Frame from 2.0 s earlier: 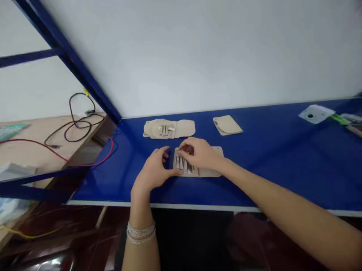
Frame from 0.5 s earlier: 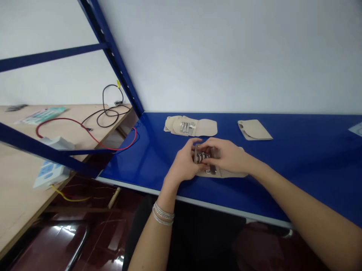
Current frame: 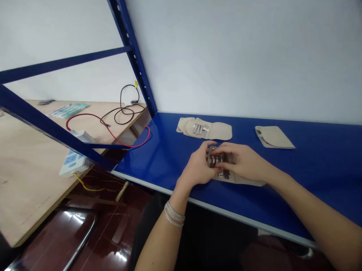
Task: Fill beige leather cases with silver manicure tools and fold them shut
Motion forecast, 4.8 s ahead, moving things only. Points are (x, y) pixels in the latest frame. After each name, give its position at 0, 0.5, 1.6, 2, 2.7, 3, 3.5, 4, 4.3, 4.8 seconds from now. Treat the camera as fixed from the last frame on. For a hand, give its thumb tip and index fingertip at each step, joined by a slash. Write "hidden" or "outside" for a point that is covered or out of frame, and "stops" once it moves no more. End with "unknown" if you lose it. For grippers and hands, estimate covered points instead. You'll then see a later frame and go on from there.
beige leather case: (234, 170) (233, 170) (241, 171) (242, 170) (243, 172) (243, 173) (244, 174) (245, 175) (247, 177) (233, 173)
small silver nail clipper: (210, 160) (211, 158) (216, 164) (218, 164) (220, 162) (224, 159) (222, 163) (223, 159) (237, 145) (234, 147)
slim silver nail clipper: (214, 160) (216, 160) (219, 165) (222, 165) (224, 163) (228, 161) (225, 165) (227, 161) (239, 147) (237, 149)
large silver nail clipper: (218, 162) (220, 163) (224, 168) (227, 168) (228, 166) (232, 164) (230, 167) (231, 164) (242, 149) (241, 150)
left hand: (222, 171)/(218, 145) (223, 171)/(219, 144) (229, 175)/(222, 144) (232, 177)/(222, 144) (234, 178)/(222, 143) (233, 179)/(221, 143) (233, 180)/(225, 146) (230, 179)/(221, 143) (228, 183)/(224, 146) (223, 169)/(221, 162)
right hand: (218, 163)/(210, 157) (214, 158)/(213, 156) (214, 152)/(221, 158) (215, 149)/(222, 157) (215, 147)/(223, 155) (217, 141)/(229, 152) (213, 146)/(223, 156) (215, 141)/(230, 152) (236, 123)/(242, 138) (231, 132)/(241, 143)

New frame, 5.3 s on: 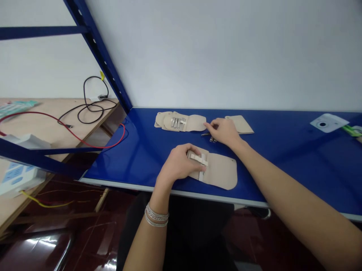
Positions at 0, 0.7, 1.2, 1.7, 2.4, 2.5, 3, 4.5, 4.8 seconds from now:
beige leather case: (210, 167) (208, 165) (207, 163) (203, 154) (203, 153) (204, 153) (205, 157) stops
silver nail file and ear pick: (203, 166) (203, 166) (203, 166) (203, 166) (198, 151) (199, 151) (199, 154) (198, 150) (198, 151)
left hand: (205, 168)/(200, 157) (199, 164)/(196, 154) (198, 161)/(197, 152) (195, 153)/(191, 145) (195, 150)/(190, 142) (196, 150)/(190, 143) (198, 152)/(193, 143) (199, 152)/(188, 145) (199, 153)/(188, 146)
right hand: (205, 124)/(211, 131) (207, 132)/(205, 134) (206, 134)/(206, 135) (202, 132)/(202, 134) (199, 139)/(200, 139) (199, 139)/(200, 140) (199, 141)/(199, 145) (197, 139)/(198, 142) (197, 142)/(196, 142)

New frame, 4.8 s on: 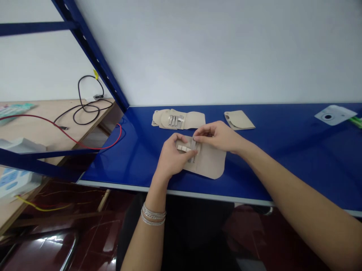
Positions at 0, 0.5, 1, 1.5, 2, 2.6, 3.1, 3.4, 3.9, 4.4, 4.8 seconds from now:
beige leather case: (201, 157) (202, 157) (202, 158) (202, 156) (201, 157) (202, 157) (200, 155) (201, 155) (201, 155) (191, 149) (192, 152)
silver nail file and ear pick: (193, 151) (194, 149) (194, 149) (194, 148) (193, 147) (194, 145) (194, 141) (195, 139) (194, 138) (221, 124) (229, 135)
left hand: (197, 151)/(185, 144) (197, 152)/(187, 144) (195, 151)/(188, 144) (199, 152)/(188, 144) (195, 152)/(187, 145) (196, 153)/(187, 144) (196, 151)/(186, 143) (197, 151)/(187, 144) (196, 150)/(186, 143) (188, 145)/(175, 138) (190, 148)/(178, 141)
right hand: (194, 141)/(193, 141) (195, 138)/(195, 139) (194, 141)/(194, 141) (194, 139)/(194, 139) (194, 140)/(194, 139) (194, 139)/(193, 138) (193, 142)/(196, 141) (194, 141)/(197, 140) (194, 141)/(196, 140) (218, 124)/(222, 126) (226, 134)/(230, 134)

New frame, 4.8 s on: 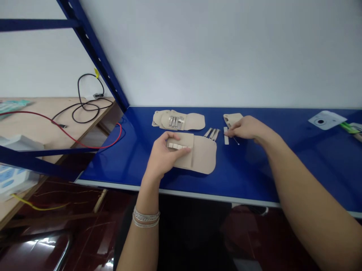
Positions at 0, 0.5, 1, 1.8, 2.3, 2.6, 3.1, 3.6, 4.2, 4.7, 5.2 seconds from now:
beige leather case: (193, 152) (207, 153) (208, 151) (212, 157) (214, 158) (214, 158) (214, 160) (213, 162) (210, 168) (210, 165) (213, 163)
small silver nail clipper: (208, 132) (208, 132) (212, 130) (201, 136) (205, 137) (203, 139) (200, 140) (195, 143) stops
left hand: (191, 149)/(179, 142) (202, 150)/(193, 145) (203, 151)/(187, 132) (205, 153)/(200, 143) (204, 150)/(201, 144) (201, 150)/(199, 145) (204, 151)/(200, 145) (202, 152)/(199, 144) (194, 151)/(193, 142) (194, 151)/(193, 142) (197, 148)/(194, 143)
right hand: (225, 135)/(229, 135) (214, 126)/(217, 122) (205, 131)/(211, 127) (195, 139)/(196, 131) (195, 143)/(199, 139) (196, 143)/(197, 141) (194, 141)/(195, 140) (196, 146)/(195, 144) (197, 147)/(191, 147) (201, 141)/(193, 141) (203, 134)/(198, 130)

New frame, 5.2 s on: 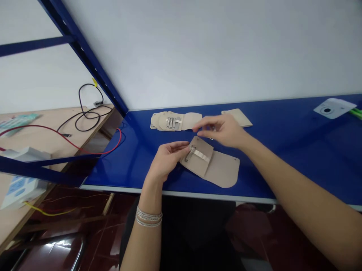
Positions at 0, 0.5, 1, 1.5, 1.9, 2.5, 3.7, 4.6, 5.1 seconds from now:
beige leather case: (210, 163) (210, 163) (206, 157) (206, 158) (208, 160) (206, 161) (212, 170) (206, 162) (207, 164)
slim silver nail clipper: hidden (209, 135) (203, 126) (196, 139) (195, 142) (193, 143) (195, 151) (191, 147) (193, 150)
left hand: (192, 149)/(191, 143) (196, 153)/(193, 148) (195, 149)/(189, 145) (194, 147)/(190, 143) (195, 147)/(191, 142) (195, 149)/(190, 144) (197, 157)/(194, 148) stops
right hand: (197, 133)/(193, 130) (207, 133)/(212, 128) (201, 128)/(203, 123) (195, 138)/(196, 141) (192, 139)/(194, 141) (191, 142)/(192, 144) (195, 152)/(194, 151) (195, 149)/(187, 142) (195, 151)/(194, 145)

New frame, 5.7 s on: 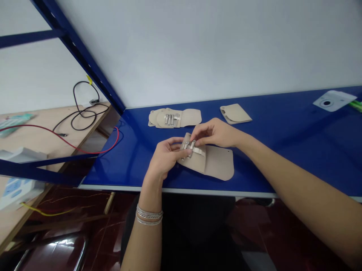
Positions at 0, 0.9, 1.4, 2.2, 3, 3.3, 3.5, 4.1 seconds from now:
beige leather case: (205, 159) (199, 150) (197, 149) (201, 152) (200, 152) (199, 153) (200, 155) (205, 160)
slim silver nail clipper: (191, 148) (183, 146) stops
large silver nail clipper: hidden (210, 130) (199, 127) (192, 137) (192, 136) (193, 137) (193, 138) (194, 147)
right hand: (196, 146)/(191, 143) (213, 123)/(217, 120) (203, 131)/(203, 126) (192, 138)/(188, 136) (191, 136)/(190, 135) (192, 139)/(192, 136) (193, 141)/(192, 138) (196, 147)/(192, 146)

